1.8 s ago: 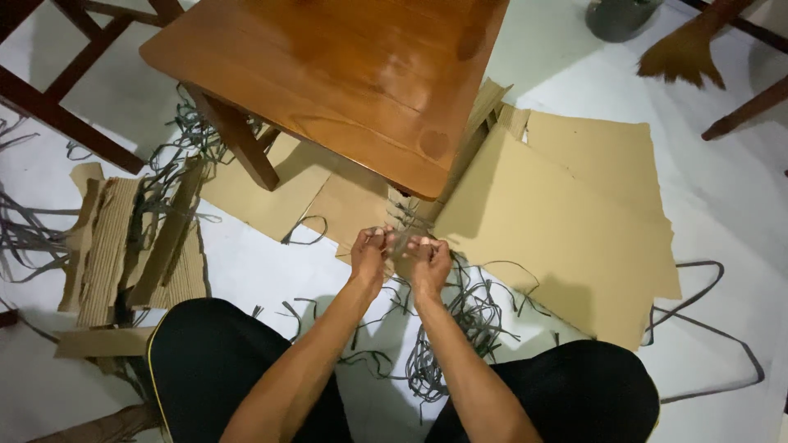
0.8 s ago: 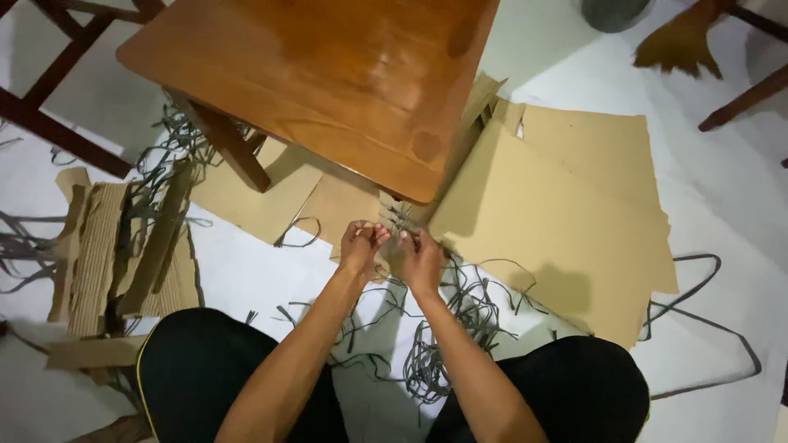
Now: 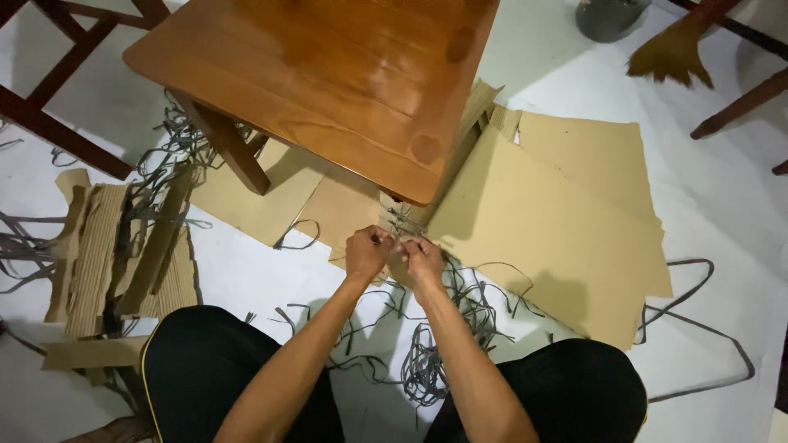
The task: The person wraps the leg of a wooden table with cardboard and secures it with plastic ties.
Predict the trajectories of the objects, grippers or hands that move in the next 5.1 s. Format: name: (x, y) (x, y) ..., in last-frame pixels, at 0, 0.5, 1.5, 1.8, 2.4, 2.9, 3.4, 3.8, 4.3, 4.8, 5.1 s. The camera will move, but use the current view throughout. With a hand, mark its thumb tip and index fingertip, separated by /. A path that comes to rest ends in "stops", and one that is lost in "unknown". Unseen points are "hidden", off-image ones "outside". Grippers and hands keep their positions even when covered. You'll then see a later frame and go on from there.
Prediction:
gray plastic tie: hidden hidden hidden hidden hidden hidden (454, 262) (454, 262) (455, 265) (438, 262) (389, 270)
left hand: (389, 237)/(385, 237) (387, 236)/(390, 238) (383, 239)/(382, 236) (388, 240)/(388, 235) (388, 237)/(386, 237) (379, 234)/(380, 232) (374, 253)/(371, 243) (368, 302)/(365, 293) (364, 309)/(362, 300) (367, 304)/(367, 295) (379, 272)/(377, 271)
right hand: (406, 241)/(400, 244) (391, 248)/(388, 244) (397, 236)/(393, 243) (397, 235)/(392, 243) (402, 237)/(397, 241) (411, 238)/(404, 241) (444, 270)/(443, 271) (442, 299)/(439, 295) (452, 286)/(448, 283) (430, 275)/(432, 268) (395, 270)/(397, 258)

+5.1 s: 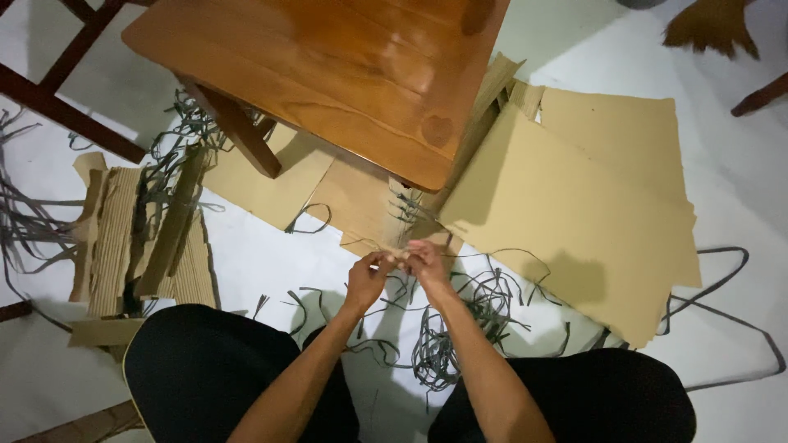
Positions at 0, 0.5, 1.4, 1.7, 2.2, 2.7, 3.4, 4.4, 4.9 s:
gray plastic tie: (401, 256) (390, 255) (385, 206) (398, 236) (393, 250) (393, 238) (394, 235) (396, 240) (394, 233)
left hand: (391, 258)/(390, 257) (364, 251)/(365, 254) (378, 203)/(381, 205) (379, 220)/(380, 221) (374, 242)/(375, 240) (385, 248)/(385, 247) (392, 243)/(397, 243) (397, 247)/(394, 244) (390, 241)/(391, 231)
right hand: (408, 256)/(410, 244) (428, 269)/(419, 257) (437, 217)/(428, 206) (425, 239)/(421, 234) (415, 248)/(413, 240) (407, 238)/(404, 231) (403, 241)/(400, 234) stops

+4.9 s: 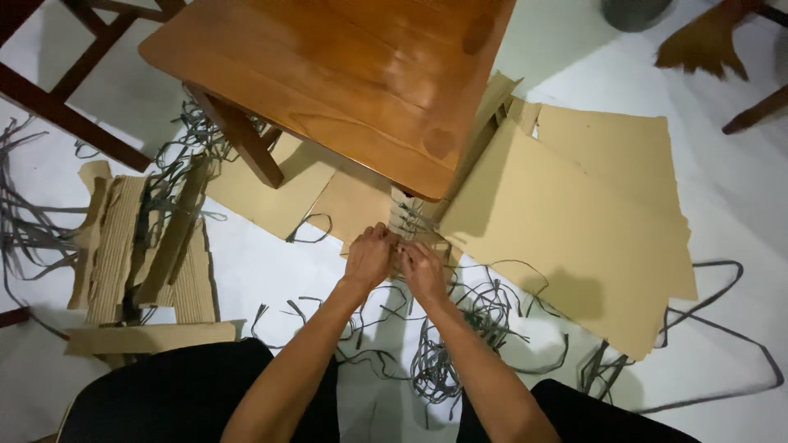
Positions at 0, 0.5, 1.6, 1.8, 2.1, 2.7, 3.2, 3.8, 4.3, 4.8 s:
left hand: (393, 252)/(395, 242) (400, 241)/(395, 242) (383, 236)/(387, 237) (383, 235)/(383, 235) (388, 233)/(389, 236) (397, 242)/(397, 240) stops
right hand: (406, 254)/(403, 246) (409, 250)/(408, 245) (428, 236)/(421, 239) (431, 235)/(425, 236) (424, 238)/(426, 232) (420, 242)/(419, 249) (409, 241)/(416, 237) (411, 242)/(407, 249) (402, 248)/(398, 252) (402, 250)/(398, 250)

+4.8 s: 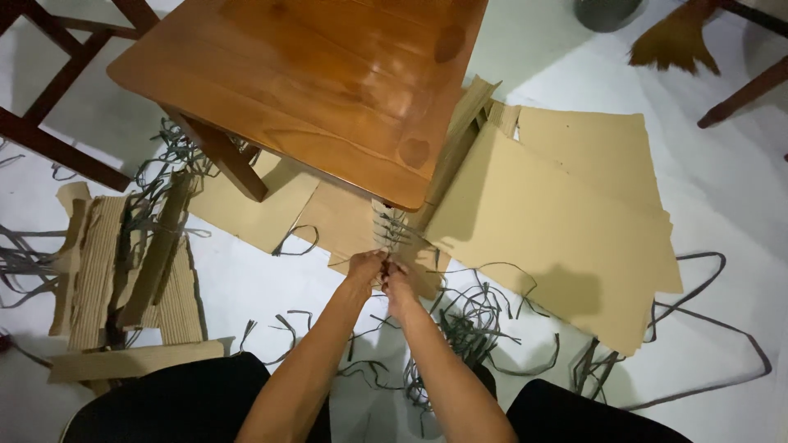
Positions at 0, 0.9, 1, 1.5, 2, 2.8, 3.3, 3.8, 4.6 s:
right hand: (390, 261)/(385, 262) (394, 255)/(404, 252) (394, 256)/(408, 248) (400, 254)/(398, 252) (400, 249)/(400, 256) (391, 259)/(390, 264) (387, 261)/(385, 264) (391, 259)/(385, 264) (394, 249)/(389, 256)

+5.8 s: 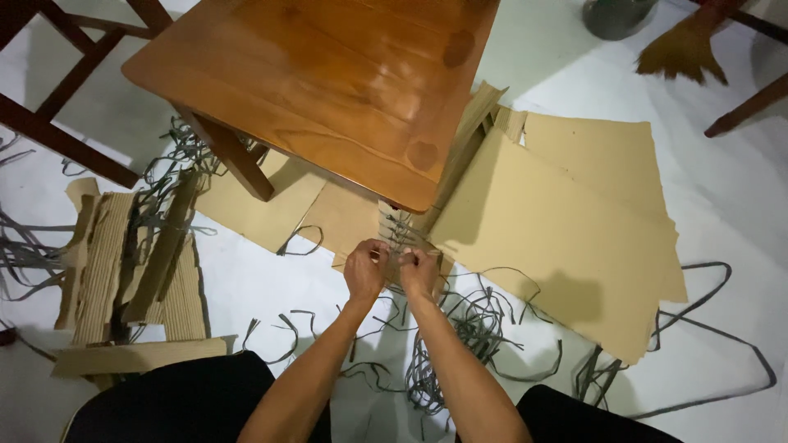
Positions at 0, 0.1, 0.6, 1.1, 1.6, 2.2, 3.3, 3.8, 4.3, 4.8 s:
gray plastic tie: hidden hidden hidden (440, 262) (444, 280) (427, 254) (378, 239) (386, 270) (384, 271) (387, 265)
left hand: (385, 248)/(385, 249) (383, 249)/(385, 249) (384, 249)/(384, 247) (383, 246)/(382, 248) (378, 253)/(378, 249) (371, 238)/(374, 221) (377, 240)/(371, 242) (367, 270)/(368, 266) (374, 279)/(377, 276) (387, 282)/(386, 280)
right hand: (406, 251)/(402, 258) (407, 251)/(401, 256) (406, 249)/(402, 254) (436, 264)/(436, 269) (438, 292)/(442, 291) (441, 243)/(440, 239) (423, 250)/(421, 236) (408, 275)/(403, 268) (399, 276)/(397, 266) (393, 274)/(388, 262)

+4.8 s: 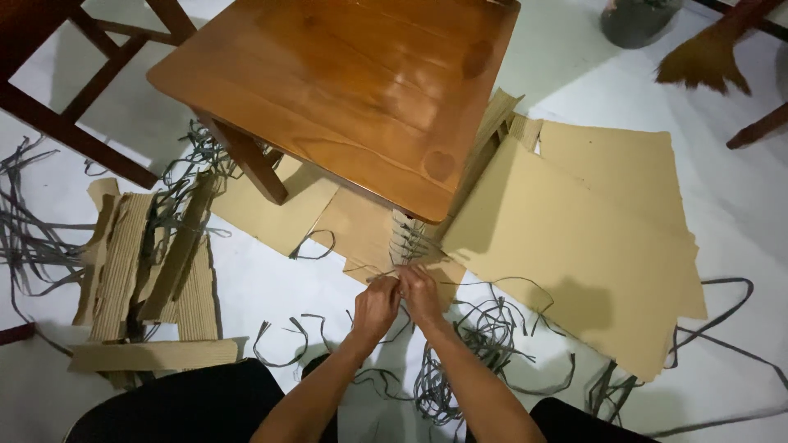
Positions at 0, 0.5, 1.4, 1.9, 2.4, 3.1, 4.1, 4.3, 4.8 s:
left hand: (397, 289)/(395, 287) (390, 276)/(387, 274) (393, 276)/(398, 273) (380, 263)/(382, 263) (381, 260)/(380, 257) (385, 258)/(381, 260) (396, 264)/(398, 270) (397, 264)/(397, 267) (396, 264)/(397, 263)
right hand: (402, 281)/(397, 269) (399, 284)/(396, 274) (405, 280)/(406, 276) (431, 270)/(431, 276) (432, 264)/(433, 266) (415, 267)/(410, 269) (412, 266)/(410, 267) (413, 267)/(409, 269) (408, 270)/(405, 271)

